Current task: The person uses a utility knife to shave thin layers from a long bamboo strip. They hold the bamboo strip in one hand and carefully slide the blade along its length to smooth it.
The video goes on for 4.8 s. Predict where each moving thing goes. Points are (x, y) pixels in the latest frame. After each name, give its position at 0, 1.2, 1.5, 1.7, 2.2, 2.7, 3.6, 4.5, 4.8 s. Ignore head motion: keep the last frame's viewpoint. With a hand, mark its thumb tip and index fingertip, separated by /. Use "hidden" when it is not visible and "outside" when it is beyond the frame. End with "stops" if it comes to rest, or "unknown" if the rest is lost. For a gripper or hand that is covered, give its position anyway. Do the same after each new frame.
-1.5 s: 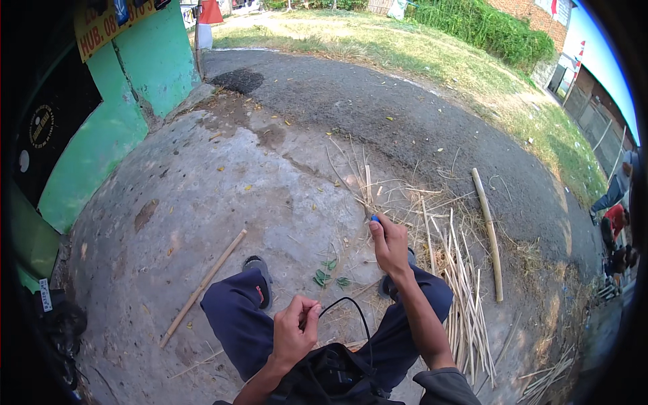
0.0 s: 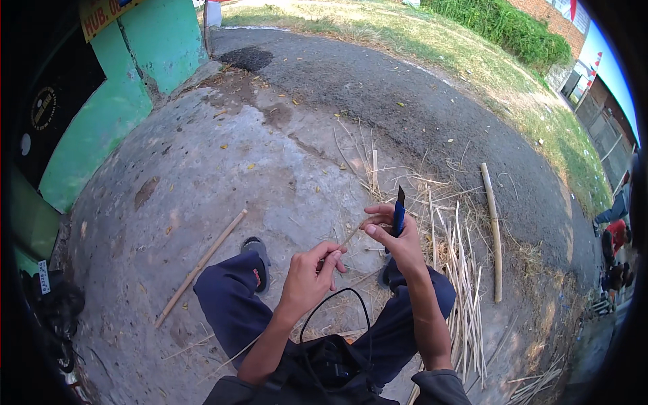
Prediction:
blue utility knife: (399, 215) (362, 229) (391, 204) (346, 236) (344, 243) (339, 245) (404, 181) (341, 242) (340, 242)
long thin bamboo strip: (326, 262) (311, 272) (300, 276) (294, 284) (307, 275) (307, 272) (302, 282) (309, 277) (309, 276)
left hand: (339, 254)/(345, 253) (328, 256)/(334, 244) (315, 259)/(319, 249) (317, 259)/(319, 247) (321, 255)/(325, 260) (322, 253)/(327, 260) (313, 267)/(318, 278) (322, 257)/(328, 259) (321, 257)/(323, 260)
right hand: (364, 228)/(366, 214) (357, 228)/(370, 229) (384, 208)/(391, 217) (337, 241)/(352, 240) (334, 250)/(349, 246) (330, 253)/(344, 247) (400, 180)/(403, 195) (332, 247)/(344, 243) (332, 250)/(344, 245)

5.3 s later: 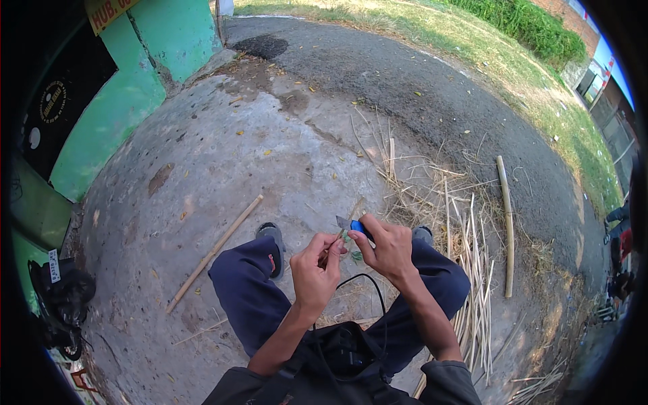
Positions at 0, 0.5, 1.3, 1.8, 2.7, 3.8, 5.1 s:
blue utility knife: (358, 227) (425, 176) (362, 220) (379, 222) (407, 183) (380, 205) (368, 208)
left hand: (340, 241)/(338, 244) (333, 250)/(330, 253) (342, 243)/(343, 236) (343, 248)/(345, 239) (336, 251)/(340, 239) (345, 247)/(354, 246) (339, 240)/(344, 245)
right hand: (349, 234)/(363, 229) (420, 173)/(427, 184) (355, 226)/(368, 222) (371, 224)/(383, 223) (402, 185)/(408, 195) (370, 208)/(386, 210) (366, 204)/(380, 207)

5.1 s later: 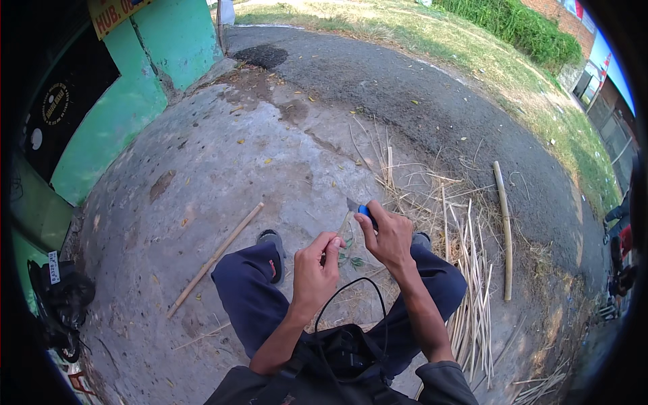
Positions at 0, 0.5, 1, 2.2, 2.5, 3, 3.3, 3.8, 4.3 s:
blue utility knife: (366, 212) (364, 230) (361, 229) (357, 225) (354, 227) (353, 224) (420, 180) (354, 232) (353, 226)
long thin bamboo strip: (324, 257) (325, 262) (325, 265) (304, 266) (308, 267) (315, 259) (310, 266) (318, 265) (316, 262)
left hand: (338, 242)/(343, 246) (339, 246)/(344, 240) (340, 246)/(341, 236) (325, 247)/(329, 239) (330, 245)/(331, 234) (332, 243)/(333, 231) (324, 251)/(325, 240) (332, 247)/(337, 240) (331, 244)/(340, 242)
right hand: (364, 208)/(377, 211) (355, 236)/(367, 232) (350, 235)/(365, 231) (351, 229)/(358, 221) (346, 234)/(355, 228) (345, 230)/(356, 225) (419, 183)/(418, 192) (346, 238)/(357, 235) (345, 232)/(356, 228)

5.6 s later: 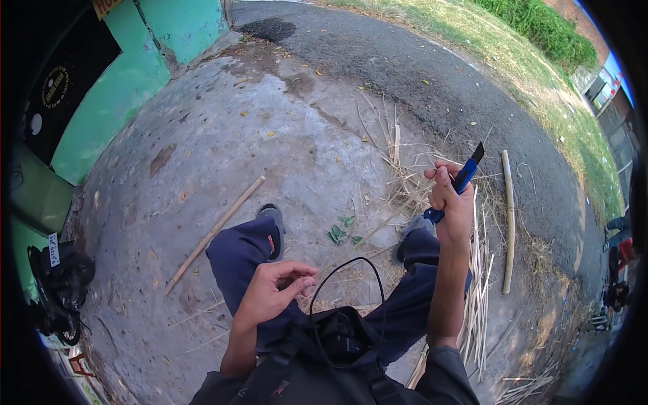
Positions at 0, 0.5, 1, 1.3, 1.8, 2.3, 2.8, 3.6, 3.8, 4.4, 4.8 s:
blue utility knife: (460, 180) (495, 188) (526, 216) (524, 220) (511, 205) (506, 201) (504, 199) (423, 183) (436, 178) (430, 187) (378, 239)
long thin bamboo strip: (329, 273) (303, 216) (359, 183) (350, 168) (345, 118) (349, 72) (345, 64) (380, 155) (399, 162) (421, 138) (434, 117)
left hand: (310, 282)/(316, 270) (264, 233)/(255, 190) (214, 190)/(210, 184) (200, 183)/(197, 183) (191, 168)/(186, 177) (192, 162)/(188, 175) (194, 160)/(191, 171) (264, 214)/(260, 219) (282, 240)/(275, 241) (330, 259)/(331, 234) (341, 264)/(354, 257)
right hand: (439, 168)/(432, 163) (481, 177)/(477, 176) (523, 199)/(518, 197) (522, 201)/(518, 200) (499, 192)/(501, 195) (493, 184)/(497, 195) (494, 182)/(496, 191) (401, 175)/(399, 163) (403, 168)/(402, 153) (381, 193)/(381, 174) (358, 251)/(377, 230)

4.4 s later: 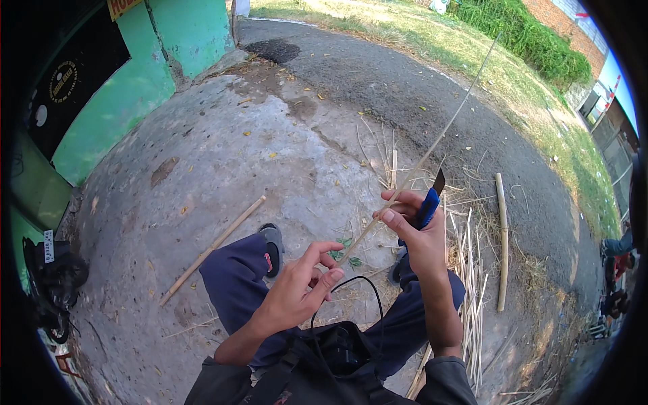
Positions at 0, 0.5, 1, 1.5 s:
blue utility knife: (427, 208) (380, 255) (374, 263) (380, 262)
long thin bamboo strip: (420, 164) (431, 146) (429, 152) (440, 159)
left hand: (336, 273)/(337, 250) (347, 277)/(358, 271) (349, 280)/(353, 271) (347, 280)/(351, 274)
right hand: (384, 213)/(384, 197) (362, 265)/(379, 246) (356, 272)/(375, 256) (359, 269)/(381, 256)

